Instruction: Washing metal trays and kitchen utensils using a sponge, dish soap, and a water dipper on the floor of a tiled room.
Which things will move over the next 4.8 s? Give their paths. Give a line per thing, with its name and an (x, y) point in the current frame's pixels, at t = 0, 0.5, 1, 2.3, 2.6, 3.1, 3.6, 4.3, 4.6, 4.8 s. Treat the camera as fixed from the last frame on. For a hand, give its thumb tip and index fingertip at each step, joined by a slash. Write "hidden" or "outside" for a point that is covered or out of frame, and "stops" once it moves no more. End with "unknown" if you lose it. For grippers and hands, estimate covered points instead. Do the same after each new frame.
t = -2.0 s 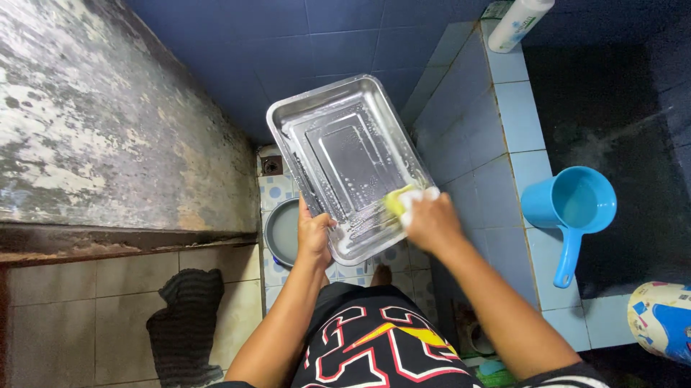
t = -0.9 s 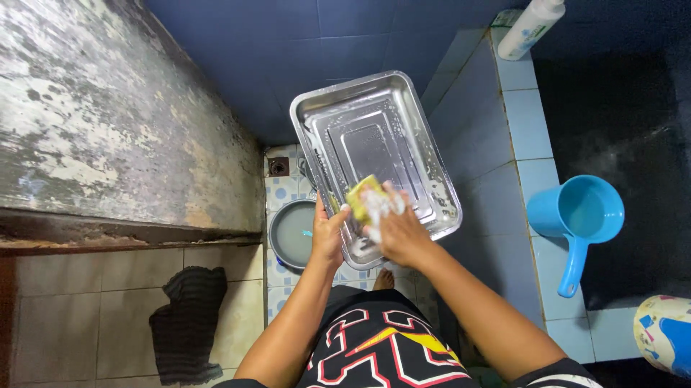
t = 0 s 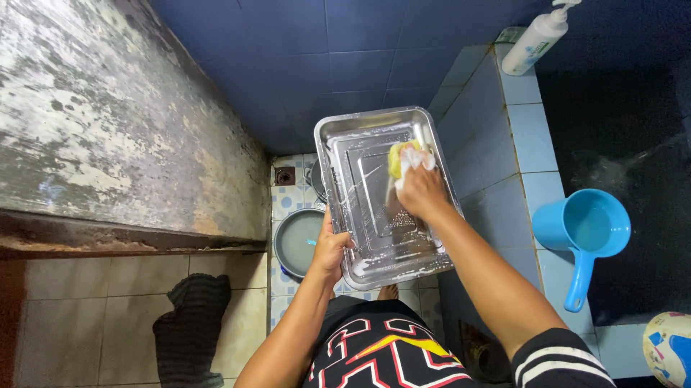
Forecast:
rectangular metal tray: (387, 197) (397, 213) (392, 211) (343, 136) (347, 145) (382, 181) (400, 197) (391, 198) (387, 198) (378, 191)
yellow soapy sponge: (405, 160) (360, 151) (411, 152) (402, 194) (355, 234) (346, 185) (366, 108) (438, 125) (433, 160) (429, 183)
left hand: (352, 239)/(342, 194) (358, 246)/(354, 202) (351, 242)/(341, 200) (328, 201)/(308, 162) (334, 203)/(309, 174) (357, 219)/(341, 193) (361, 241)/(351, 198) (351, 238)/(340, 199) (352, 235)/(340, 196) (349, 229)/(337, 193)
right hand: (395, 178)/(403, 150) (357, 170)/(361, 154) (417, 168)/(413, 155) (410, 207)/(402, 191) (357, 240)/(350, 229) (349, 183)/(344, 170) (366, 131)/(352, 104) (436, 150)/(439, 118) (429, 186)/(422, 171) (428, 210)/(423, 197)

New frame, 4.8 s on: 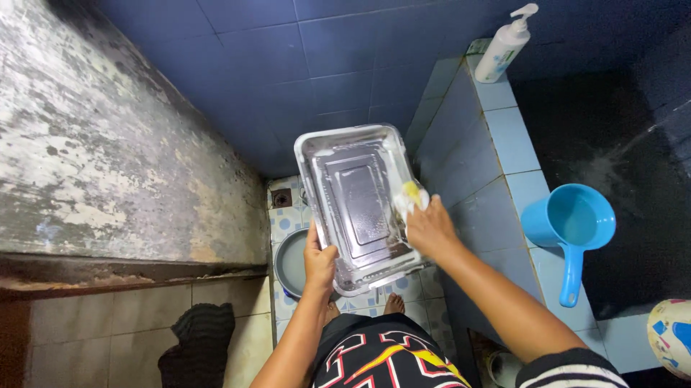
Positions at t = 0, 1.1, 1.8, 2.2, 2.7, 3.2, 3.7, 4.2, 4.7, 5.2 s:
rectangular metal tray: (361, 207) (379, 204) (363, 177) (361, 187) (356, 186) (361, 195) (377, 209) (368, 213) (374, 208) (339, 189)
yellow soapy sponge: (410, 195) (352, 179) (389, 183) (422, 166) (418, 165) (374, 177) (343, 183) (388, 131) (428, 142) (400, 180)
left hand: (335, 246)/(321, 211) (352, 246)/(339, 209) (361, 232)/(345, 199) (307, 213)/(318, 211) (307, 205)/(322, 210) (321, 212)/(337, 217) (336, 223)/(346, 229) (328, 232)/(335, 239) (331, 231)/(341, 235) (297, 214)/(314, 212)
right hand: (412, 222)/(406, 209) (342, 195)/(352, 167) (370, 176)/(369, 181) (405, 159)/(397, 166) (407, 174)/(414, 161) (369, 196)/(372, 168) (345, 198)/(333, 184) (387, 131)/(383, 126) (427, 137)/(422, 132) (400, 180)/(391, 175)

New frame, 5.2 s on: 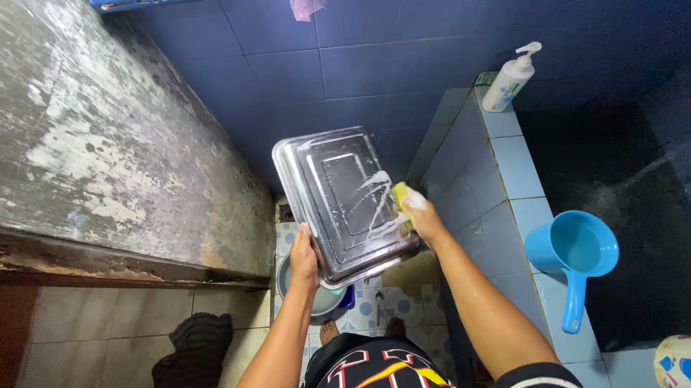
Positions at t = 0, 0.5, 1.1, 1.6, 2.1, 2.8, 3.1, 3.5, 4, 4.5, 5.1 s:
rectangular metal tray: (345, 205) (345, 205) (364, 204) (366, 220) (371, 222) (375, 226) (383, 232) (349, 210) (374, 219) (376, 222) (347, 194)
yellow soapy sponge: (405, 199) (378, 227) (345, 209) (373, 162) (380, 155) (357, 215) (388, 165) (352, 250) (337, 200) (413, 152) (392, 222)
left hand: (303, 226)/(319, 225) (312, 226)/(328, 221) (323, 228)/(341, 221) (319, 235)/(341, 234) (321, 236)/(341, 242) (323, 237)/(343, 235) (332, 241)/(351, 241) (310, 230)/(329, 228) (331, 239)/(348, 240) (331, 240)/(347, 246) (317, 217)/(331, 211)
right hand: (404, 199)/(397, 194) (375, 242)/(375, 227) (343, 229)/(333, 207) (364, 181)/(368, 164) (370, 169)/(372, 156) (355, 239)/(342, 211) (367, 182)/(381, 167) (354, 266)/(342, 242) (337, 221)/(327, 205) (406, 152)/(404, 146) (385, 232)/(394, 209)

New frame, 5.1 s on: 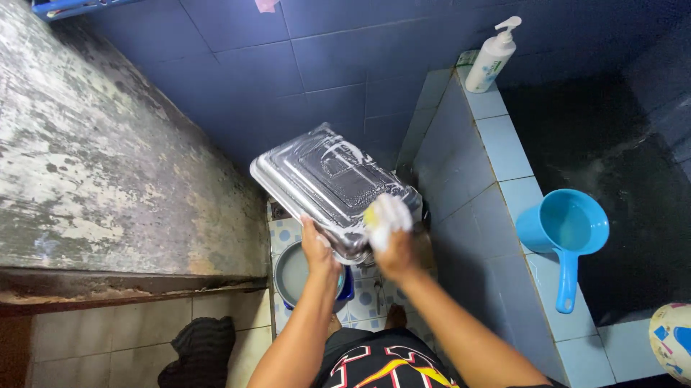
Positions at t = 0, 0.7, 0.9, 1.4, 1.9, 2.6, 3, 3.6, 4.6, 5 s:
rectangular metal tray: (335, 190) (339, 203) (335, 198) (349, 190) (365, 198) (374, 201) (377, 202) (382, 223) (360, 207) (346, 207)
yellow soapy sponge: (380, 217) (358, 241) (352, 232) (376, 208) (421, 195) (405, 175) (349, 239) (405, 166) (367, 265) (332, 271)
left hand: (305, 217)/(319, 209) (314, 225)/(329, 216) (321, 220)/(340, 218) (369, 235)/(364, 234) (319, 215)/(299, 195) (330, 231)/(324, 204) (332, 224)/(332, 206) (337, 260)/(333, 221) (328, 243)/(319, 211) (313, 243)/(306, 215)
right hand: (374, 227)/(381, 203) (359, 252)/(354, 225) (349, 250)/(338, 229) (367, 203)/(371, 201) (411, 194)/(410, 192) (394, 189)/(406, 166) (354, 250)/(338, 234) (406, 176)/(406, 175) (378, 275)/(380, 271) (328, 284)/(328, 278)

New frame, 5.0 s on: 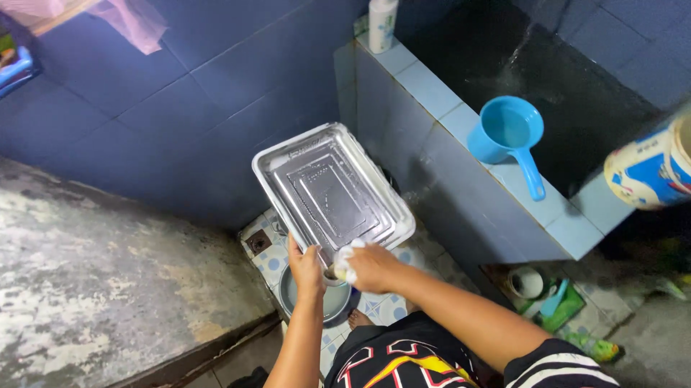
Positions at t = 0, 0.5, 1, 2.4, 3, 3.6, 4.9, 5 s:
rectangular metal tray: (333, 198) (353, 210) (432, 236) (453, 262) (433, 265) (421, 260) (422, 264) (414, 266)
yellow soapy sponge: (344, 263) (382, 237) (435, 274) (548, 349) (547, 308) hidden (469, 294) (460, 291)
left hand: (316, 245)/(298, 222) (326, 252)/(315, 227) (381, 265)/(369, 247) (404, 279)/(400, 277) (405, 281)/(400, 277) (403, 275)/(398, 273) (415, 261)/(410, 264) (404, 251)/(400, 249)
right hand: (345, 276)/(343, 271) (385, 253)/(386, 248) (442, 287)/(439, 285) (563, 352)/(566, 347) (544, 308)/(550, 309) (542, 300)/(548, 303) (468, 289)/(470, 283) (458, 286)/(459, 280)

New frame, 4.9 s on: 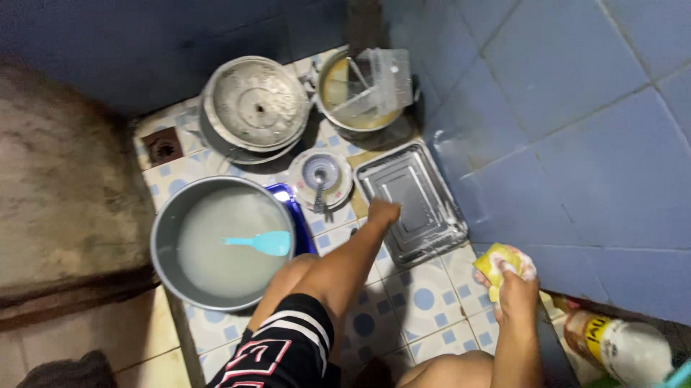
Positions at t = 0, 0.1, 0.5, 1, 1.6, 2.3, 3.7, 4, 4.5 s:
yellow soapy sponge: (499, 267) (483, 259) (433, 232) (412, 227) (420, 231) (433, 233) (430, 227) (419, 223) (416, 203)
light blue rice paddle: (265, 242) (265, 242) (268, 240) (248, 237) (236, 249) (228, 231) (236, 214) (301, 170) (398, 207)
left hand: (394, 206)/(385, 211) (380, 185)/(374, 182) (259, 228)/(261, 216) (247, 251)/(243, 253) (242, 263)/(245, 271) (229, 237)/(231, 253) (241, 224)/(244, 222) (302, 183)/(307, 175) (382, 214)/(384, 220)
right hand: (499, 259)/(503, 248) (481, 249)/(484, 238) (430, 225)/(433, 212) (409, 223)/(409, 208) (416, 226)/(417, 212) (429, 226)/(432, 213) (431, 218)/(432, 208) (431, 210)/(423, 204) (418, 214)/(418, 199)

